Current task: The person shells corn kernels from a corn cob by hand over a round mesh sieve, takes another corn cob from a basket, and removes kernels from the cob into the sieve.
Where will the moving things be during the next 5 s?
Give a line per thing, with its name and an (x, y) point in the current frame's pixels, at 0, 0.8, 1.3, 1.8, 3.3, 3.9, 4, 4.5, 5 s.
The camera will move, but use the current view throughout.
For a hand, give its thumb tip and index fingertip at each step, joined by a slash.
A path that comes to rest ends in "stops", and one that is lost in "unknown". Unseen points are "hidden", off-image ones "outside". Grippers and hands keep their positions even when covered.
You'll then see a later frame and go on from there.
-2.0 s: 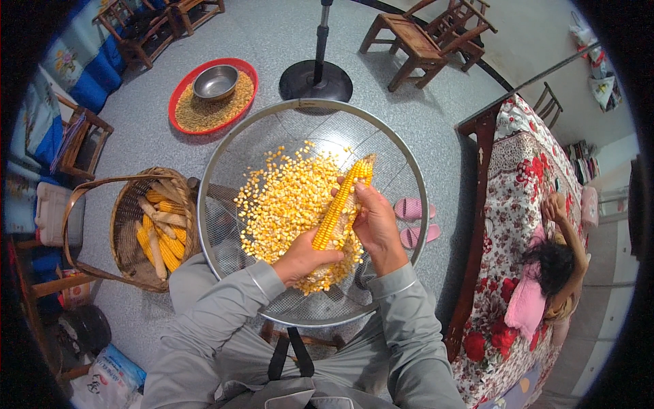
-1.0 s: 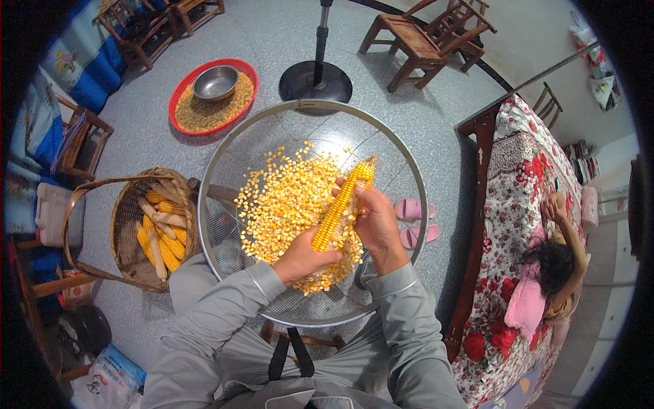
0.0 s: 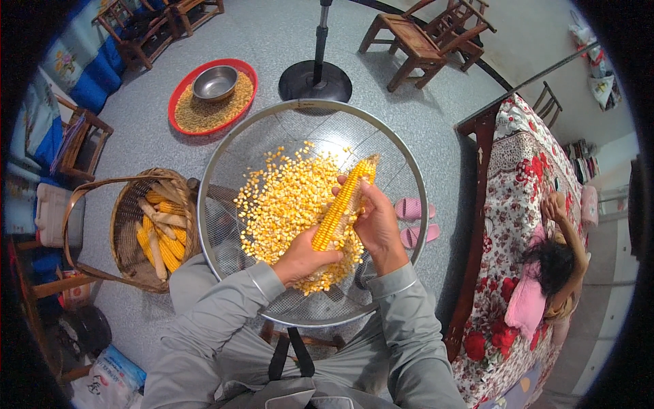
partly shelled yellow corn cob: (341, 213) (342, 214) (344, 214) (343, 215) (345, 213) (356, 232) (353, 237) (361, 229) (362, 217)
left hand: (341, 256)/(336, 237) (343, 258)/(337, 235) (342, 257)/(334, 235) (341, 257)/(332, 234) (341, 257)/(335, 236) (327, 221)/(340, 225) (339, 232)/(347, 232) (311, 217)/(334, 230) (352, 258)/(334, 223)
right hand: (371, 179)/(351, 176) (371, 180)/(352, 178) (373, 178)/(355, 175) (373, 178)/(355, 176) (371, 185)/(359, 169) (373, 177)/(373, 173) (379, 175)/(371, 176) (407, 172)/(388, 168) (409, 173)/(390, 169)

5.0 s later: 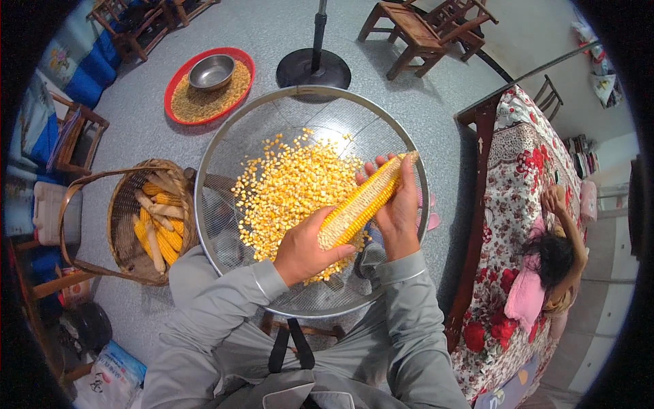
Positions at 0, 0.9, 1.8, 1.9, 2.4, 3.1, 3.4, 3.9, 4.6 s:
partly shelled yellow corn cob: (362, 206) (351, 202) (347, 198) (346, 199) (343, 196) (350, 207) (348, 211) (346, 214) (349, 217)
left hand: (352, 248)/(333, 212) (352, 240)/(334, 220) (348, 239)/(332, 221) (347, 238)/(332, 221) (345, 240)/(332, 220) (340, 236)/(344, 234) (339, 238)/(342, 236) (338, 244)/(341, 239) (343, 247)/(344, 241)
right hand: (409, 161)/(390, 156) (384, 161)/(369, 159) (386, 159)/(365, 155) (387, 159)/(366, 152) (382, 155)/(366, 144) (386, 160)/(368, 148) (375, 163)/(367, 149) (370, 167)/(369, 150) (377, 163)/(369, 157)

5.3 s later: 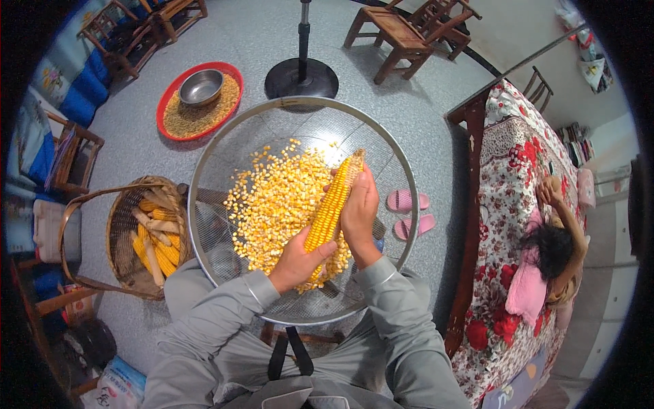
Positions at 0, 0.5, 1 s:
right hand: (358, 173)/(353, 161) (340, 177)/(354, 157) (350, 174)/(348, 157)

